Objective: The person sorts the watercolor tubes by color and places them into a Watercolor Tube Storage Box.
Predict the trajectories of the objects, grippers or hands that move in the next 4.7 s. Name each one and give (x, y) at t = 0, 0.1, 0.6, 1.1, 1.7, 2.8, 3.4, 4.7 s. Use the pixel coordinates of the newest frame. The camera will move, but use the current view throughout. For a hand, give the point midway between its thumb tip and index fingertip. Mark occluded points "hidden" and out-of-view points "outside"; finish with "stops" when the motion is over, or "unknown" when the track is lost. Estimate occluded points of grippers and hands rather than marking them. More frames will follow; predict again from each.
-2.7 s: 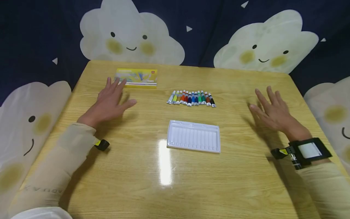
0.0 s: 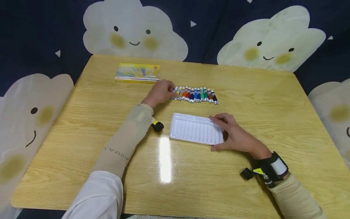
white watercolor tube: (174, 92) (175, 92) (174, 91) (172, 92) (171, 90) (170, 85) (177, 90) (179, 124)
left hand: (178, 92) (177, 92) (176, 90) (174, 91) (172, 93) (178, 85) (179, 85) (182, 121)

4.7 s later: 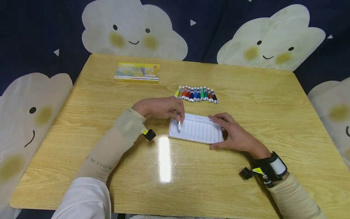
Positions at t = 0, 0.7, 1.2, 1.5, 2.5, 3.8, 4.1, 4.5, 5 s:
white watercolor tube: (179, 123) (174, 128) (173, 128) (173, 128) (173, 128) (174, 125) stops
left hand: (182, 121) (178, 126) (177, 131) (177, 131) (180, 125) (182, 110) (183, 99) (181, 90) (177, 84)

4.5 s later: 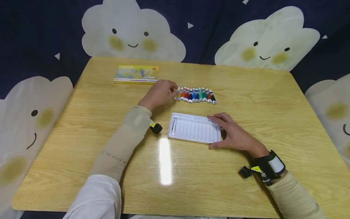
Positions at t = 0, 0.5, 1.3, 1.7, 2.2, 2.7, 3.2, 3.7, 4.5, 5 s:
lemon yellow watercolor tube: (177, 94) (177, 94) (175, 95) (175, 95) (175, 92) (174, 90) (172, 87) (171, 95) (173, 96) (176, 100)
left hand: (179, 91) (176, 85) (180, 93) (179, 93) (174, 95) (178, 92) (176, 91) (171, 99) (178, 96) (182, 99)

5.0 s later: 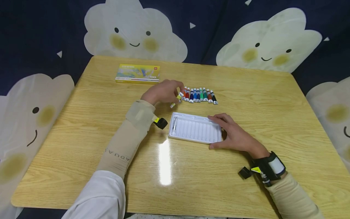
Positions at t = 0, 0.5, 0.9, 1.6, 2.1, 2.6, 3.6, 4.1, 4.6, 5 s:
lemon yellow watercolor tube: (177, 99) (181, 104) (184, 112) (182, 123) (181, 125) (181, 126) (179, 129) hidden hidden hidden
left hand: (183, 99) (187, 104) (189, 111) (187, 123) (186, 125) (185, 126) (184, 132) unknown

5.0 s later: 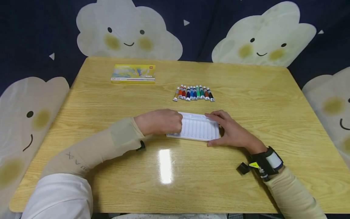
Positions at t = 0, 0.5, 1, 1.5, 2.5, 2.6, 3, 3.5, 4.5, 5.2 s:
ochre watercolor tube: (177, 94) (177, 94) (177, 94) (177, 94) (177, 95) (178, 95) (176, 95) (175, 95) (176, 89) (187, 91)
left hand: (175, 128) (176, 131) (179, 132) (183, 119) (180, 91) (180, 90) (180, 93) (179, 95) (179, 91) (192, 94)

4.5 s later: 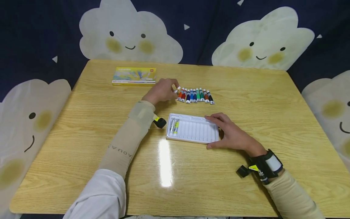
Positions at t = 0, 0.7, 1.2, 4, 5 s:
ochre watercolor tube: (176, 91) (187, 93) (194, 107) (179, 132) (178, 132)
left hand: (180, 94) (192, 97) (198, 109) (183, 133) (182, 134)

